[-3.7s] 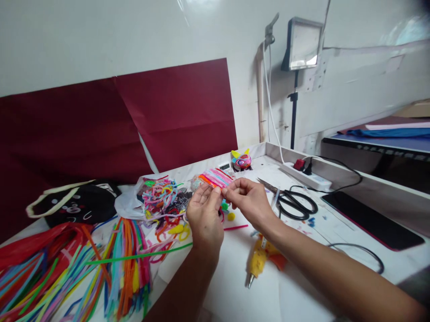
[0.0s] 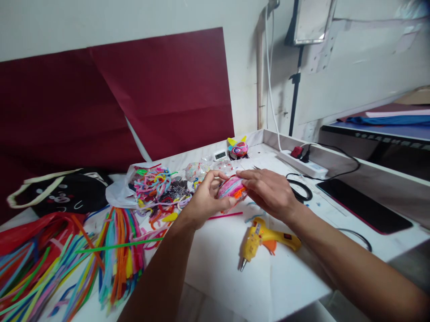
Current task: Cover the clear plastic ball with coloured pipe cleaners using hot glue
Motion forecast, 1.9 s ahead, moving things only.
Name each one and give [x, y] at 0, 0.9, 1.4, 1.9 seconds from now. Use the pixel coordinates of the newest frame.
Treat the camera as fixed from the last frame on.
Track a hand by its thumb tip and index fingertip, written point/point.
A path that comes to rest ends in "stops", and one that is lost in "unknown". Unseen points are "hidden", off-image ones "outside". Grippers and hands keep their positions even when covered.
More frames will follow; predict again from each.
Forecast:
clear plastic ball partly covered with coloured pipe cleaners: [232, 191] [237, 200] [232, 191] [221, 192]
left hand: [239, 200]/[226, 181] [234, 201]/[236, 177] [231, 199]/[227, 170] [230, 208]/[214, 174]
right hand: [247, 190]/[243, 191] [243, 186]/[239, 189] [271, 201]/[259, 192] [282, 244]/[277, 241]

